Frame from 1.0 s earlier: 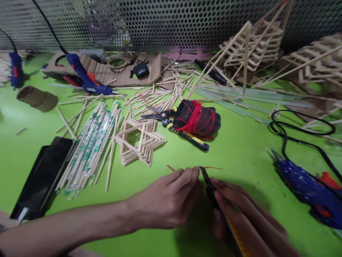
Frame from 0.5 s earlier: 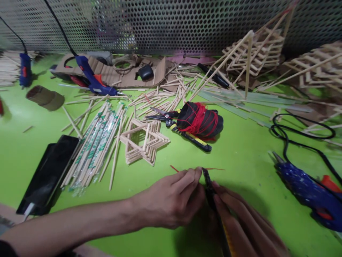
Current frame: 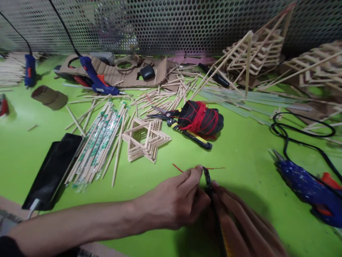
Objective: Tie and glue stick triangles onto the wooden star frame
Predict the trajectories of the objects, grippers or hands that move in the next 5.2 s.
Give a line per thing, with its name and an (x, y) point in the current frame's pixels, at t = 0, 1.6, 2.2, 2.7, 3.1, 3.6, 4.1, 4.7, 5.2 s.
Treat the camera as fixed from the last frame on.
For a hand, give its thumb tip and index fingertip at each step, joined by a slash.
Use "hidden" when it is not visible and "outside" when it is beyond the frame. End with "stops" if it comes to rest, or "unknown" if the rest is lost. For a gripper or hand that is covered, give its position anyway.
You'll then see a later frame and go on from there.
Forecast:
yellow utility knife: (219, 216) (251, 201) (219, 180) (240, 134) (246, 101) (237, 105) (244, 106) stops
small wooden stick star frame: (146, 140) (146, 140) (146, 140) (146, 140) (146, 140) (146, 140) (146, 140) (144, 147) (150, 161)
short red string piece: (199, 168) (208, 170) (200, 166) (197, 163) (197, 166) (195, 166) (191, 158) (167, 154) (170, 187)
left hand: (203, 198)/(199, 192) (190, 177)/(198, 172) (189, 163)/(190, 162) (188, 168)/(187, 163) (184, 164)/(185, 164) (179, 169)/(182, 167) (182, 168)/(182, 167) (142, 156)/(152, 133) (144, 171)/(162, 151)
right hand: (227, 217)/(211, 207) (255, 187)/(239, 177) (233, 178)/(214, 173) (255, 135)/(246, 134) (243, 106)/(248, 98) (252, 122)/(248, 120) (197, 172)/(193, 163) (180, 163)/(178, 153) (184, 189)/(176, 185)

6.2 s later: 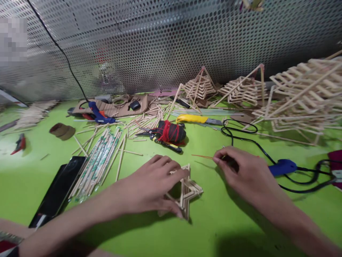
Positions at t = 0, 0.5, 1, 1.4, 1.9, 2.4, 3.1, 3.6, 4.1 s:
short red string piece: (205, 157) (212, 160) (208, 164) (208, 162) (202, 162) (203, 164) (206, 165) (205, 161) (212, 169)
left hand: (186, 213)/(189, 175) (216, 161)/(217, 160) (207, 164)/(208, 166) (212, 163)/(211, 164) (201, 164)/(198, 165) (205, 168)/(202, 168) (208, 171)/(206, 171) (206, 165)/(202, 164) (142, 158)/(143, 161)
right hand: (216, 158)/(215, 161) (216, 159)/(215, 164) (215, 159)/(211, 156) (207, 164)/(207, 161) (204, 167)/(206, 169) (199, 172)/(200, 162) (205, 167)/(207, 167) (206, 168)/(207, 168) (212, 168)/(218, 170)

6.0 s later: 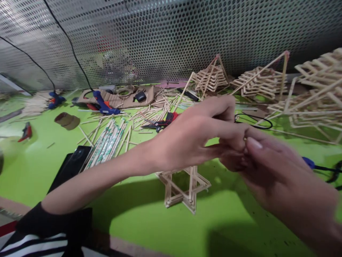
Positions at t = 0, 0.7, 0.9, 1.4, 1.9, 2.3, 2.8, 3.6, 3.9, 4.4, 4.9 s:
small wooden stick star frame: (183, 185) (183, 185) (184, 179) (186, 179) (187, 179) (187, 179) (184, 180) (182, 184) (182, 184) (179, 184) (178, 181)
short red string piece: (245, 143) (207, 180) (204, 182) (195, 179) (193, 179) (193, 179) (195, 177) (197, 174) (196, 170) (193, 169) (189, 167)
left hand: (242, 149)/(237, 149) (200, 179)/(198, 180) (186, 175)/(184, 177) (180, 178)/(183, 186) (176, 183)/(177, 191) (183, 180)/(184, 188) (191, 182)/(189, 182) (194, 180)/(196, 180) (194, 178)/(193, 177) (190, 174)/(192, 176) (186, 169)/(182, 183)

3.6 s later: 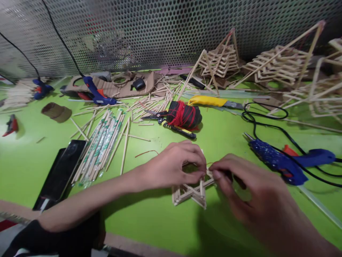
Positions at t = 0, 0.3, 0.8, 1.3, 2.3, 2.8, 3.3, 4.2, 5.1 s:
small wooden stick star frame: (191, 182) (191, 182) (189, 182) (188, 180) (190, 178) (190, 178) (189, 176) (187, 177) (185, 177)
short red string piece: (207, 170) (206, 165) (202, 164) (199, 162) (198, 167) (200, 169) (196, 168) stops
left hand: (205, 177)/(206, 177) (204, 174)/(203, 173) (200, 170)/(202, 173) (196, 165)/(192, 182) (189, 165)/(191, 168) (195, 171)/(195, 175) (189, 174)/(187, 180) (185, 167)/(189, 171) (186, 167)/(188, 171)
right hand: (216, 173)/(212, 174) (203, 175)/(203, 174) (203, 169)/(200, 175) (201, 167)/(202, 178) (203, 171)/(199, 177) (203, 169)/(202, 177) (202, 172)/(196, 174) (199, 173)/(197, 176) (198, 173)/(194, 175)

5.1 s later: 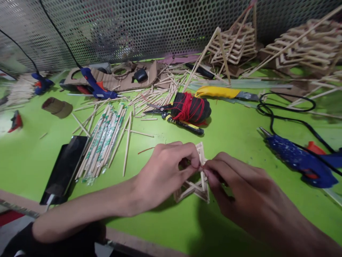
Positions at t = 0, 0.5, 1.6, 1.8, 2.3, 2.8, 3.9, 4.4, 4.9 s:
left hand: (193, 166)/(195, 170) (193, 165)/(197, 170) (198, 168)/(202, 173) (198, 167)/(201, 174) (200, 167)/(202, 172) (196, 171)/(197, 174) (194, 168)/(197, 172) (190, 161)/(201, 169) (182, 164)/(193, 172)
right hand: (207, 173)/(203, 174) (210, 173)/(204, 173) (209, 171)/(205, 171) (209, 171)/(205, 172) (210, 173)/(205, 173) (209, 173)/(207, 177) (212, 173)/(204, 170) (212, 174)/(206, 174) (211, 173)/(208, 180)

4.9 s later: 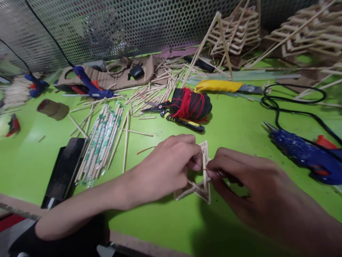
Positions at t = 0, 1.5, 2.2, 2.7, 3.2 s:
left hand: (182, 164)/(194, 173) (200, 168)/(204, 177) (186, 168)/(195, 177) (192, 172)/(197, 175) (178, 165)/(184, 170)
right hand: (213, 173)/(210, 180) (215, 176)/(206, 180) (211, 179)/(214, 192) (207, 175)/(217, 190) (209, 174)/(207, 181)

